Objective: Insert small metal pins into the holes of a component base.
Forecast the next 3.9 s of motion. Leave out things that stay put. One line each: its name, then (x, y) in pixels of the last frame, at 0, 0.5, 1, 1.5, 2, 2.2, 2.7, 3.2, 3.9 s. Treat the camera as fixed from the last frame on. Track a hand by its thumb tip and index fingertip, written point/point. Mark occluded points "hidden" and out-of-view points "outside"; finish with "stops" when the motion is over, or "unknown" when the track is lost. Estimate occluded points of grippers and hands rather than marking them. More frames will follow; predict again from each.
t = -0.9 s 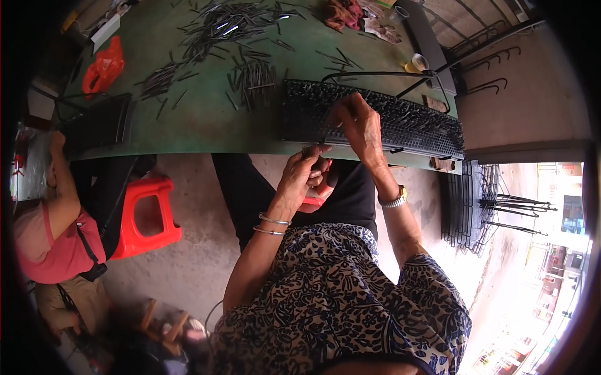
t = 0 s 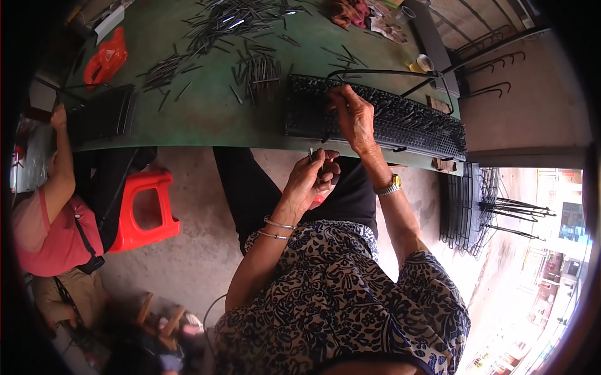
thin metal pin: hidden hidden hidden hidden hidden hidden (308, 135) (334, 103) hidden
left hand: (321, 147)/(335, 155) (324, 147)/(336, 153) (326, 153)/(332, 158) (313, 146)/(322, 147) (311, 139)/(322, 142) (308, 139)/(320, 142) (312, 139)/(324, 147) (315, 142)/(322, 145) (263, 86)/(233, 84)
right hand: (335, 96)/(333, 93) (328, 108)/(330, 98) (341, 122)/(343, 119) (318, 89)/(324, 87) (318, 133)/(315, 131) (334, 107)/(334, 105) (322, 100)/(323, 92) (337, 103)/(339, 99) (330, 103)/(335, 99)

